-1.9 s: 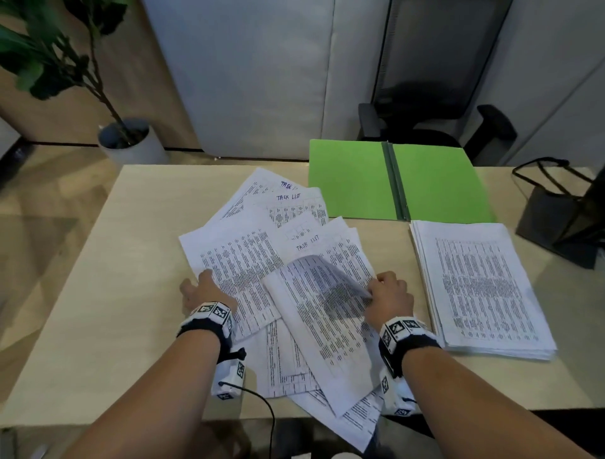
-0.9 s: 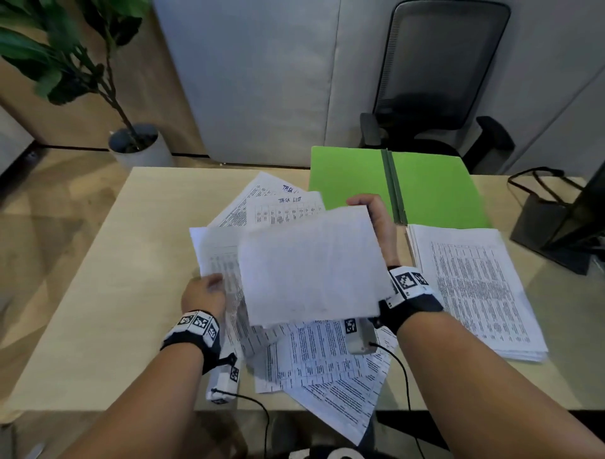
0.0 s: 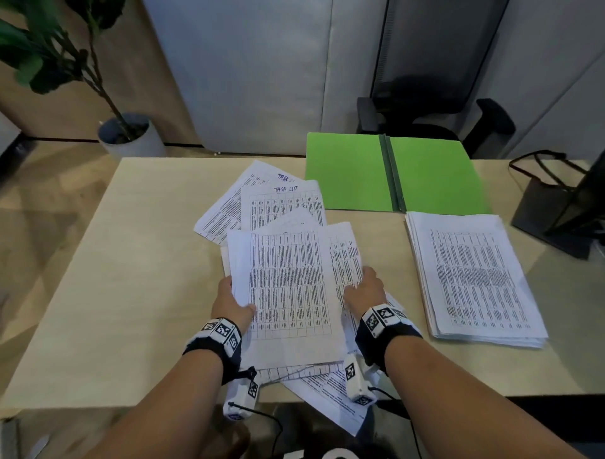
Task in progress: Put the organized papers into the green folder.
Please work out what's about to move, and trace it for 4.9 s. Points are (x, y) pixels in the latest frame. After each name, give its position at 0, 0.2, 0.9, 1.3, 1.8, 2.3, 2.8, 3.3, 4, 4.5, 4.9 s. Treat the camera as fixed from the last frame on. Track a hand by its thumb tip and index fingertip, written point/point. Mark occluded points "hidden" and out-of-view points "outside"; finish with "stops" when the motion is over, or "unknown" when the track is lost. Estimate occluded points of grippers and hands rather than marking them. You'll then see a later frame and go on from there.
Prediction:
printed sheets marked H.R.: (286, 293) (286, 292) (280, 281) (274, 304) (269, 287) (271, 302) (263, 260) (281, 202) (299, 229) (335, 197) (440, 265)
left hand: (252, 306)/(234, 278) (247, 307)/(229, 274) (242, 269)/(238, 278) (223, 311)/(203, 274) (227, 298)/(218, 277) (232, 308)/(216, 288) (218, 275)/(220, 271) (236, 229)/(215, 203) (249, 222)/(239, 203) (282, 228)/(282, 217) (395, 274)/(395, 259)
right hand: (352, 288)/(361, 272) (366, 274)/(363, 276) (324, 264)/(329, 272) (339, 295)/(345, 278) (316, 274)/(318, 279) (341, 294)/(347, 259) (349, 252)/(346, 250) (334, 216)/(344, 185) (349, 204)/(354, 180) (390, 222)/(390, 222) (493, 281)/(486, 261)

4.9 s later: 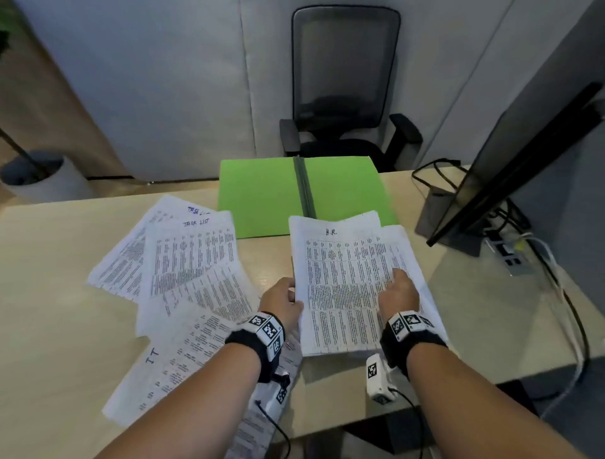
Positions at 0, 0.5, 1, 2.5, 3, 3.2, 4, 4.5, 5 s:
printed sheets marked H.R.: (342, 285) (376, 288) (381, 287) (381, 287) (381, 287) (381, 287) (381, 287) hidden hidden
printed sheets marked IT: (184, 355) (184, 355) (184, 355) (192, 321) (209, 320) (188, 311) (234, 262) (370, 289) (376, 289)
left hand: (300, 301)/(300, 284) (337, 311)/(333, 295) (312, 310)/(301, 288) (157, 326)/(150, 328) (153, 346)/(144, 325) (149, 318)/(153, 310) (192, 288)/(187, 272) (329, 300)/(330, 281) (332, 299)/(327, 280)
right hand: (393, 292)/(388, 273) (419, 298)/(424, 272) (380, 306)/(370, 281) (262, 294)/(266, 279) (276, 305)/(274, 307) (251, 302)/(254, 284) (297, 273)/(291, 261) (419, 291)/(413, 269) (417, 298)/(426, 268)

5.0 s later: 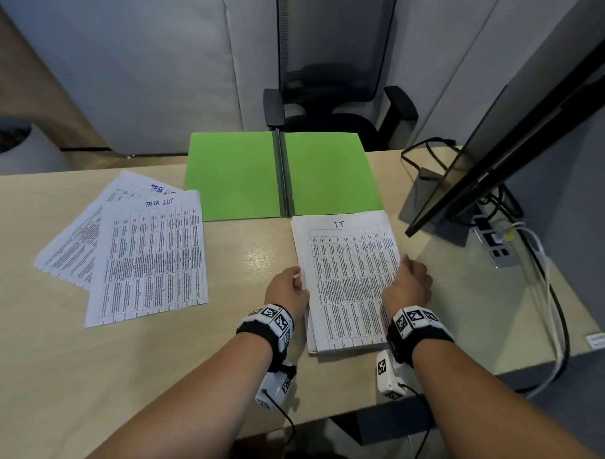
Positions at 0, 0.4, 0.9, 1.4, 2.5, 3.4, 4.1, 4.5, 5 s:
thick stack of printed papers: (349, 282) (349, 282) (349, 282) (349, 282) (349, 282) (349, 282) (345, 283) (290, 303) (187, 329)
printed sheets marked IT: (351, 280) (364, 275) (364, 275) (364, 275) (364, 275) (364, 275) hidden hidden hidden
printed sheets marked Task List: (145, 254) (145, 254) (169, 250) (175, 288) (221, 268) (299, 251) (347, 279) (296, 296) (215, 312)
left hand: (303, 290)/(299, 269) (256, 286)/(253, 266) (108, 295)/(94, 275) (81, 295)/(81, 288) (134, 286)/(120, 238) (245, 273)/(240, 249) (307, 291)/(313, 276) (247, 301)/(239, 289) (134, 332)/(134, 327)
right hand: (394, 290)/(406, 258) (339, 286)/(334, 253) (197, 291)/(194, 267) (190, 302)/(194, 279) (225, 289)/(249, 260) (346, 261)/(347, 240) (388, 284)/(401, 270) (332, 284)/(342, 287) (240, 297)/(236, 288)

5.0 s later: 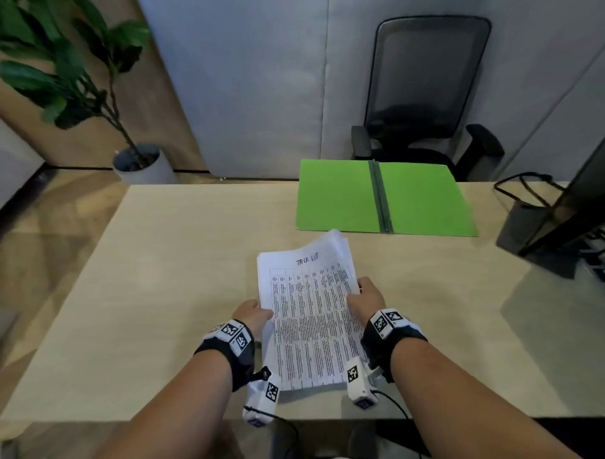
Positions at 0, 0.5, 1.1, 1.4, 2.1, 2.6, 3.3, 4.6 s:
thick stack of printed papers: (310, 315) (291, 208) (308, 223) (309, 244) (313, 235) (310, 229) (315, 264) (316, 253)
printed sheets marked Task List: (310, 313) (286, 207) (306, 222) (307, 242) (311, 233) (310, 228) (315, 264) (317, 251)
left hand: (269, 311)/(267, 308) (241, 216)/(232, 189) (270, 227)/(255, 197) (278, 234)/(260, 209) (262, 249)/(207, 235) (259, 236)/(247, 216) (263, 274)/(261, 257) (280, 261)/(262, 232)
right hand: (354, 295)/(350, 288) (345, 221)/(348, 201) (350, 231)/(361, 205) (365, 219)/(362, 169) (341, 193)/(332, 184) (371, 243)/(375, 219) (361, 278)/(362, 270) (359, 260)/(369, 222)

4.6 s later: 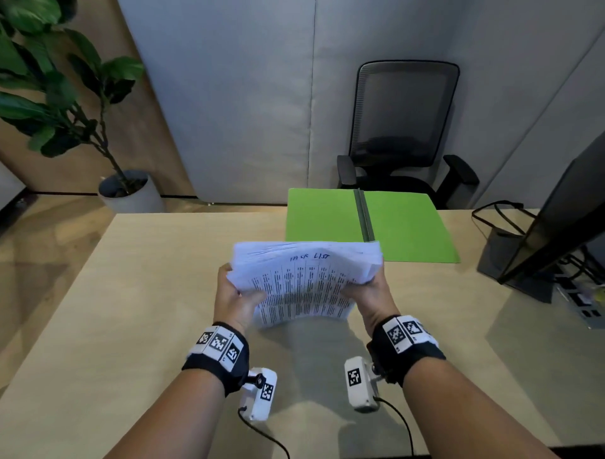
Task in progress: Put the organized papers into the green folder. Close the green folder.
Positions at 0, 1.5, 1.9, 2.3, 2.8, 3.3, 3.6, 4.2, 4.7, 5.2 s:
green folder: (366, 222) (366, 222) (366, 222) (376, 214) (314, 252) (279, 309) (276, 310) stops
thick stack of printed papers: (304, 282) (333, 279) (370, 316) (370, 315) (353, 300) (329, 316) (332, 316) (335, 306) stops
printed sheets marked Task List: (304, 282) (333, 279) (370, 316) (370, 315) (353, 300) (329, 316) (332, 316) (335, 306) stops
left hand: (267, 293)/(250, 263) (297, 288)/(289, 273) (315, 291)/(317, 277) (318, 277)/(318, 261) (267, 311)/(272, 275) (224, 329)/(226, 314) (280, 328)/(279, 304) (273, 341)/(278, 306) (275, 335)/(284, 304) (274, 326)/(284, 299)
right hand: (346, 291)/(355, 253) (369, 290)/(368, 276) (407, 322)/(403, 310) (407, 322)/(402, 307) (389, 307)/(386, 291) (366, 319)/(362, 306) (369, 317)/(366, 305) (374, 309)/(370, 299) stops

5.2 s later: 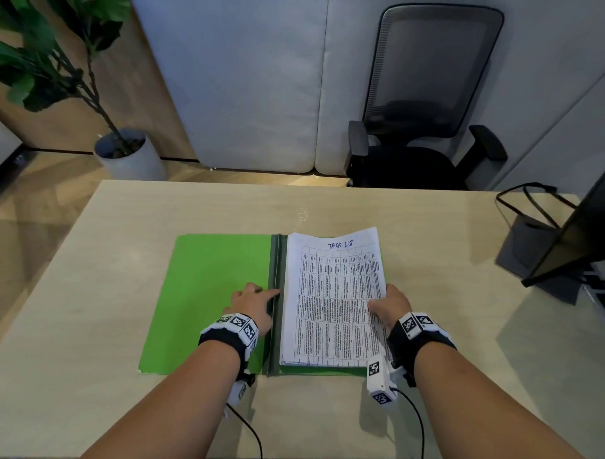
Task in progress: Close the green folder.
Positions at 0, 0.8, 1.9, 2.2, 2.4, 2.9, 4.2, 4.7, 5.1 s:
green folder: (269, 303) (269, 303) (269, 303) (269, 303) (269, 303) (269, 303) (258, 309) (332, 302) (339, 302)
thick stack of printed papers: (333, 299) (350, 254) (336, 299) (336, 298) (335, 297) (332, 299) (334, 302) hidden hidden
printed sheets marked Task List: (333, 299) (350, 254) (336, 299) (336, 298) (335, 297) (332, 299) (334, 302) hidden hidden
left hand: (265, 314)/(278, 285) (305, 252)/(295, 227) (291, 318)/(282, 311) (294, 317)/(282, 310) (293, 317)/(282, 310) (280, 308)/(272, 287) (160, 276)/(192, 296) (294, 358)/(297, 323) (305, 367)/(307, 314)
right hand: (375, 304)/(375, 293) (389, 275)/(409, 237) (381, 319)/(381, 306) (382, 321)/(379, 307) (381, 321)/(378, 306) (376, 322)/(389, 294) (298, 318)/(296, 306) (389, 305)/(378, 298) (360, 359)/(361, 313)

